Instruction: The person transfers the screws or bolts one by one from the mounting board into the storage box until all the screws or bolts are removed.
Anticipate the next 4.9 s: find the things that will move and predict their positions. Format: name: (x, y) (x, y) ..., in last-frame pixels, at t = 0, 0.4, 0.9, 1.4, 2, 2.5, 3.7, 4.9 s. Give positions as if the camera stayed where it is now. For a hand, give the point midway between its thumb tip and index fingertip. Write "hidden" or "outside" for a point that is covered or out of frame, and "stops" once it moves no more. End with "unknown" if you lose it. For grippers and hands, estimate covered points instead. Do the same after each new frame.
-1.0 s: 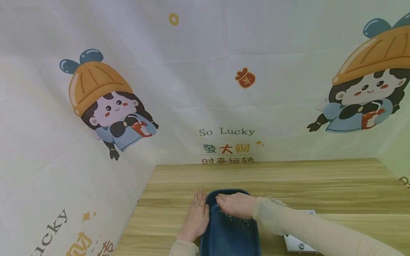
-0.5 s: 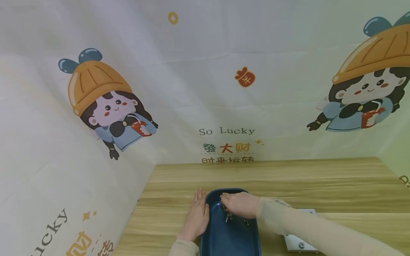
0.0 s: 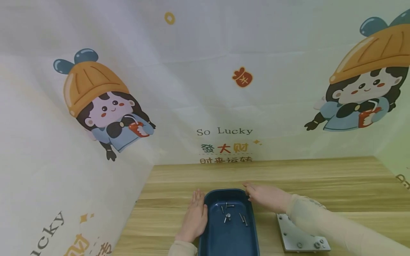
small silver screw: hidden hidden hidden hidden hidden (306, 215) hidden (229, 226)
right hand: (237, 187) (257, 187) (276, 196) (290, 216) (297, 226) (293, 216) unknown

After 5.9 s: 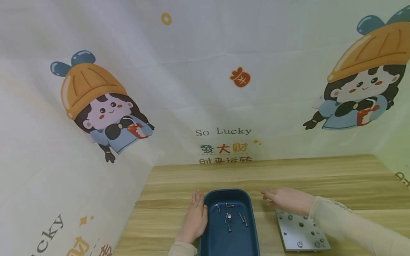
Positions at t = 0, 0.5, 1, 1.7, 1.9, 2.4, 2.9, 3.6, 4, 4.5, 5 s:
small silver screw: hidden hidden hidden (312, 222) (312, 222) (312, 222) (297, 207) (276, 186) (250, 186) (227, 199) (220, 208)
right hand: (254, 193) (278, 201) (298, 219) (301, 226) (300, 228) (302, 232) unknown

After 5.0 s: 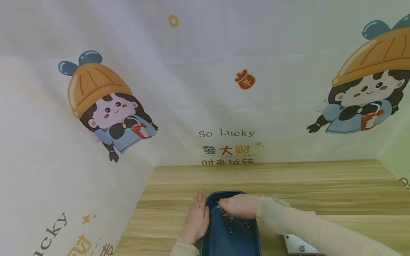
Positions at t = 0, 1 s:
small silver screw: (222, 209) (214, 229)
right hand: (217, 206) (222, 199)

